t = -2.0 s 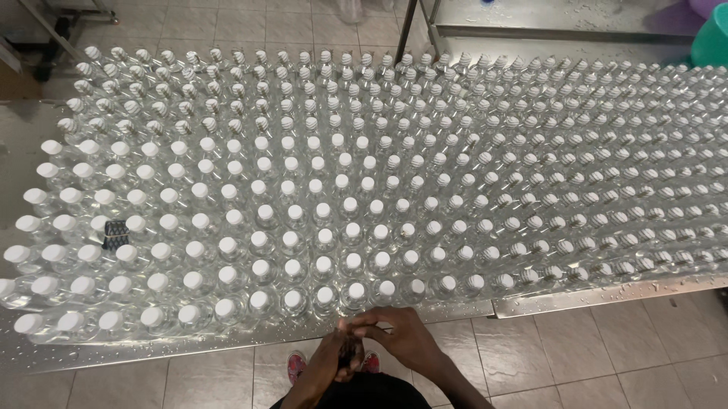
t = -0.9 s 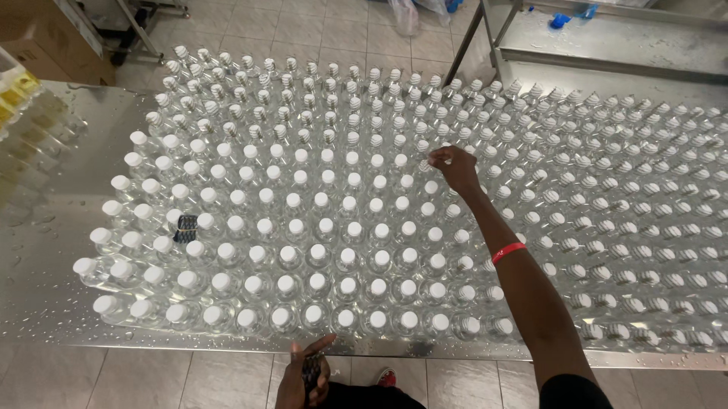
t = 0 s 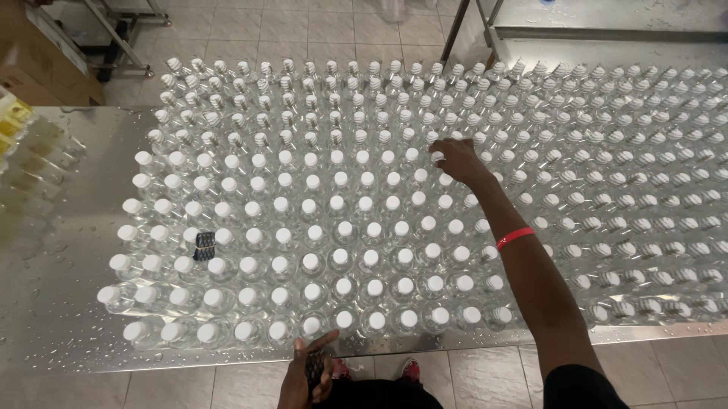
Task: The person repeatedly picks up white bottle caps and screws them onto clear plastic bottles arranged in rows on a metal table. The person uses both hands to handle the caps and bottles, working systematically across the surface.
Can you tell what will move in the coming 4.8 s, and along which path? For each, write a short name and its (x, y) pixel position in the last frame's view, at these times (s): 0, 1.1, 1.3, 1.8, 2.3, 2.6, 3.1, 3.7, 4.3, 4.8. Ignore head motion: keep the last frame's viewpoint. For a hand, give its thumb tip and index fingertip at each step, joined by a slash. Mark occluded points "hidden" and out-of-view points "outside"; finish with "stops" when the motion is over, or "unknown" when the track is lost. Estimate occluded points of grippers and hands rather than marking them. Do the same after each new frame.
stack of black patterned neck seals: (315, 368) (395, 364) (430, 351) (471, 349) (436, 340) (411, 332) (413, 329) (412, 325) (422, 333) (416, 328)
left hand: (299, 337)/(338, 331) (389, 327)/(428, 336) (415, 317)/(457, 315) (459, 322)/(487, 338) (429, 311)/(452, 316) (402, 298)/(427, 314) (405, 294)/(427, 325) (404, 296)/(426, 287) (417, 305)/(436, 291) (411, 297)/(434, 290)
right hand: (437, 164)/(430, 151) outside/(497, 394) (525, 366)/(522, 363) (475, 341)/(473, 327) (455, 322)/(448, 306) (426, 320)/(415, 297) (424, 301)/(415, 294) (438, 303)/(424, 285) (430, 309)/(424, 308) (422, 321)/(434, 316)

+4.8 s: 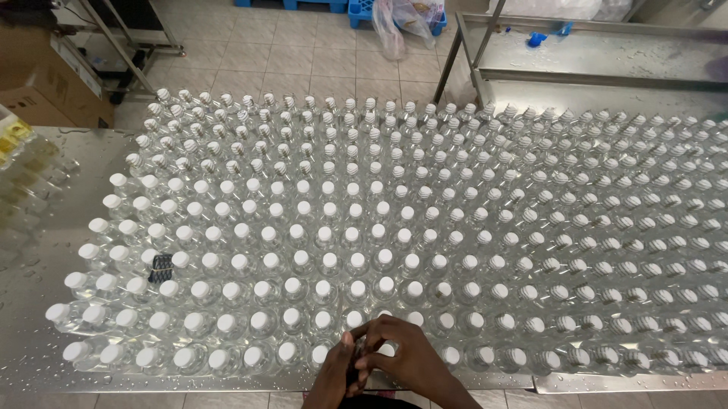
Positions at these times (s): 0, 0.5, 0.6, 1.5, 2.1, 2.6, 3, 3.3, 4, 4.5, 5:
stack of black patterned neck seals: (355, 366) (357, 370) (356, 369) (345, 370) (332, 374) (332, 372) (332, 373) (330, 368) (356, 371) (346, 365) (337, 370)
clear patterned neck seal: hidden (361, 343) (360, 342) (400, 260) (407, 202) (409, 210) stops
clear patterned neck seal: hidden hidden hidden hidden hidden hidden hidden hidden (354, 342) (381, 290) (387, 281)
left hand: (349, 333)/(380, 326) (350, 336)/(385, 334) (349, 336)/(382, 331) (335, 340)/(368, 329) (315, 343)/(351, 328) (317, 340)/(352, 331) (316, 342)/(353, 332) (312, 335)/(353, 322) (345, 337)/(382, 339) (334, 336)/(365, 326) (325, 337)/(359, 326)
right hand: (355, 359)/(368, 354) (364, 348)/(359, 345) (362, 350)/(360, 348) (406, 257)/(402, 253) (407, 200)/(405, 196) (412, 211)/(409, 196) (412, 220)/(404, 209) (405, 224)/(396, 203) (355, 360)/(361, 356) (382, 290)/(382, 281) (383, 284)/(388, 276)

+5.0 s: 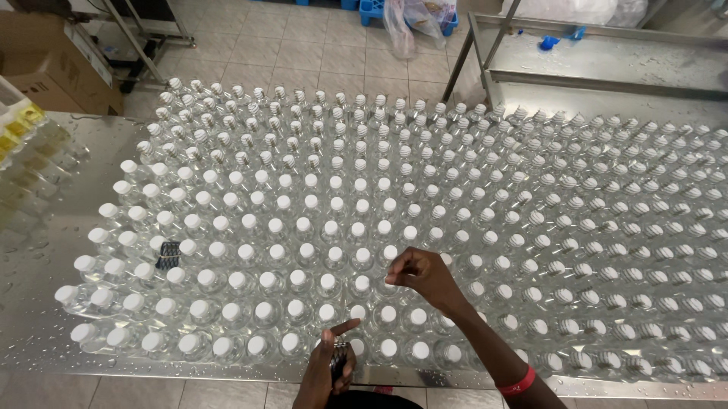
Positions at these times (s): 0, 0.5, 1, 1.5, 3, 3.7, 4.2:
stack of black patterned neck seals: (338, 362) (339, 347) (326, 344) (329, 344) (322, 347) (327, 356) (354, 366)
clear patterned neck seal: (390, 276) (370, 328) (358, 326) (367, 308) (412, 233) stops
left hand: (327, 330)/(360, 320) (360, 337)/(365, 341) (349, 330)/(354, 329) (348, 330)/(360, 316) (338, 329)/(352, 326) (327, 327)/(352, 324) (345, 328)/(380, 340)
right hand: (387, 280)/(392, 272) (368, 328)/(367, 327) (355, 337)/(358, 317) (372, 307)/(373, 298) (414, 239)/(415, 235) (409, 249)/(398, 221) (355, 355)/(356, 342)

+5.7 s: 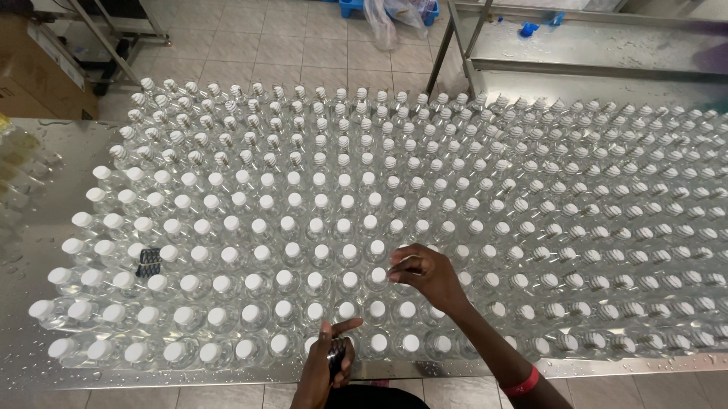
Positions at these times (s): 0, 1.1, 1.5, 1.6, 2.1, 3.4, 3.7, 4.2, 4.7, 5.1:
stack of black patterned neck seals: (336, 354) (320, 339) (325, 337) (326, 337) (324, 338) (321, 343) (322, 343) (335, 355) (352, 364) (348, 361)
clear patterned neck seal: (392, 270) (346, 323) (352, 319) (352, 320) (382, 269) (405, 252) stops
left hand: (326, 322)/(363, 322) (348, 331)/(343, 331) (346, 327)/(349, 323) (347, 327)/(351, 321) (348, 330)/(347, 316) (342, 332)/(346, 323) (343, 336)/(345, 326) (312, 326)/(347, 311) (349, 332)/(380, 346) (338, 328)/(377, 332)
right hand: (391, 277)/(393, 260) (354, 320)/(350, 313) (360, 324)/(361, 312) (359, 321)/(361, 312) (390, 265)/(386, 262) (406, 261)/(405, 249) (405, 262)/(395, 250) (368, 316)/(357, 302) (357, 353)/(358, 343) (371, 331)/(368, 320)

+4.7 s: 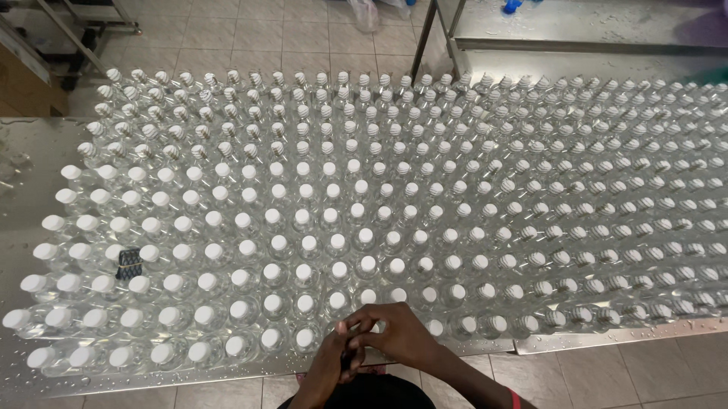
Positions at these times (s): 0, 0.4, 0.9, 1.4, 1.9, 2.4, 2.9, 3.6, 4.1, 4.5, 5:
stack of black patterned neck seals: (347, 352) (343, 350) (336, 351) (334, 352) (334, 351) (335, 352) (331, 351) (342, 352) (351, 362) (341, 352) (340, 351)
clear patterned neck seal: (348, 329) (349, 319) (397, 259) (398, 259) (399, 263) stops
clear patterned neck seal: hidden hidden hidden hidden hidden hidden hidden hidden (352, 339) (397, 294) (399, 295)
left hand: (342, 321)/(375, 333) (331, 318)/(370, 319) (323, 320)/(361, 316) (321, 320)/(359, 316) (321, 321)/(359, 317) (321, 319)/(360, 317) (318, 320)/(358, 318) (321, 318)/(354, 341) (343, 327)/(368, 362) (330, 320)/(367, 324) (332, 320)/(367, 319)
right hand: (351, 341)/(352, 332) (365, 319)/(361, 309) (399, 259)/(397, 254) (399, 257)/(397, 254) (406, 265)/(400, 253) (403, 272)/(393, 264) (402, 276)/(390, 263) (347, 355)/(338, 330) (363, 344)/(354, 330) (393, 299)/(393, 294) (405, 297)/(402, 290)

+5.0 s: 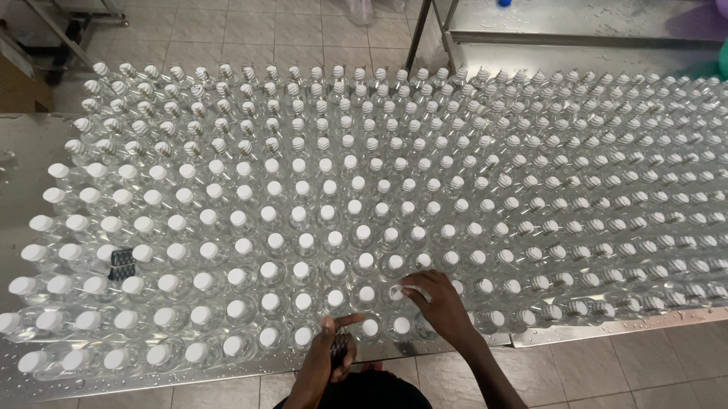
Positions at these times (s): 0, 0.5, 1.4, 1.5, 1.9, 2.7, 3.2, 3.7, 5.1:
stack of black patterned neck seals: (339, 349) (356, 342) (339, 349) (339, 349) (338, 349) (357, 367) (352, 354) (367, 362) (391, 358)
clear patterned neck seal: hidden hidden hidden hidden hidden (362, 343) (400, 321) stops
left hand: (330, 318)/(365, 316) (349, 311)/(380, 304) (331, 316)/(367, 313) (331, 316)/(367, 313) (329, 317)/(363, 313) (359, 334)/(372, 361) (351, 321)/(381, 323) (369, 331)/(387, 318) (390, 335)/(397, 316)
right hand: (403, 293)/(400, 286) (407, 296)/(398, 282) (405, 301)/(389, 289) (404, 303)/(388, 287) (400, 309)/(390, 283) (367, 350)/(361, 334) (404, 324)/(404, 314) (410, 325)/(406, 320) (402, 338)/(397, 322)

